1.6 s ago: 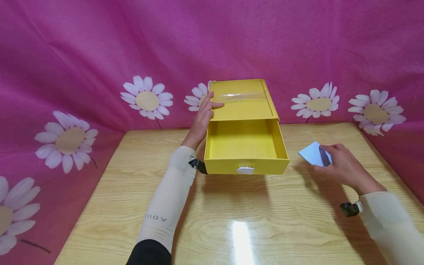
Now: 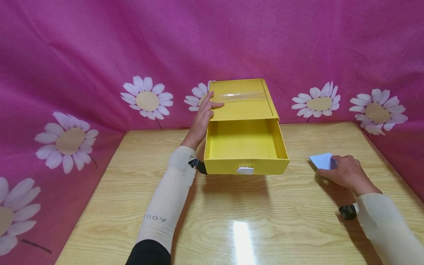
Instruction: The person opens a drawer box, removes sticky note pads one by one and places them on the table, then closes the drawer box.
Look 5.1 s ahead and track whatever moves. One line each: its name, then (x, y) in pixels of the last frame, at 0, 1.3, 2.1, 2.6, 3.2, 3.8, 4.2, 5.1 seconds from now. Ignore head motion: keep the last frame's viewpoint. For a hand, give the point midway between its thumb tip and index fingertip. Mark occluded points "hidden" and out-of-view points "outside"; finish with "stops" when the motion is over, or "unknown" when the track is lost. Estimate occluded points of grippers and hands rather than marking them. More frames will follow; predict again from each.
right hand: (324, 163) (325, 166) (325, 165) (325, 165) (325, 164) (318, 159) (314, 156) (307, 150)

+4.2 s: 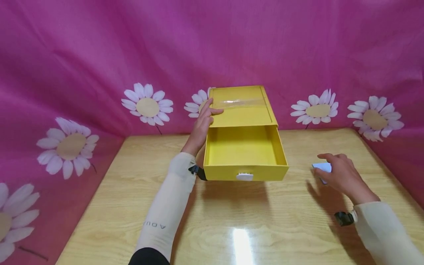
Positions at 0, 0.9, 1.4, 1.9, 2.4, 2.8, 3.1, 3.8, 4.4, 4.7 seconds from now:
right hand: (313, 162) (305, 156) (302, 156) (297, 157) (289, 162) (283, 169) (275, 176) (255, 178) stops

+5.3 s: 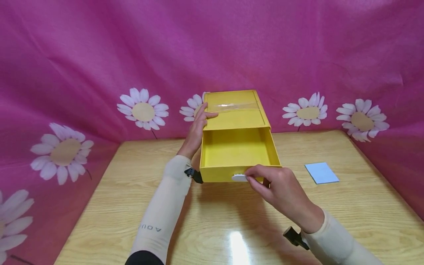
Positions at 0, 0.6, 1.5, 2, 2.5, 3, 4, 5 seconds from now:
yellow drawer with white pull tab: (240, 158) (241, 157) (239, 151) (238, 149) (238, 146) (238, 145) (236, 143) (236, 141)
right hand: (248, 177) (249, 174) (245, 165) (245, 161) (244, 157) (244, 154) (244, 149) (243, 144)

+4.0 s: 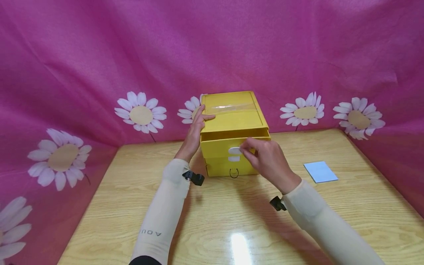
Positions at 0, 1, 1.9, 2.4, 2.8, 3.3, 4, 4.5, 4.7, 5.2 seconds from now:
right hand: (243, 150) (242, 145) (241, 142) (241, 141) (241, 141) (241, 141) (241, 140) (241, 139) (243, 138) (242, 147)

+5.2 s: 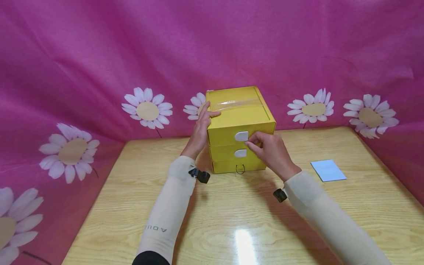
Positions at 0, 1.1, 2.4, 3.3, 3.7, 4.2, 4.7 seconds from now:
right hand: (248, 144) (246, 152) (246, 153) (247, 156) (247, 156) stops

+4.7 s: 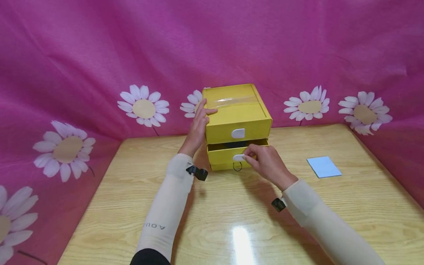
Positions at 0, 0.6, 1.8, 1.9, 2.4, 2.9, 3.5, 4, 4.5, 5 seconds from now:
right hand: (245, 156) (245, 159) (246, 163) (246, 163) (246, 164) (247, 165) (248, 168) (248, 169) (248, 171) (249, 173)

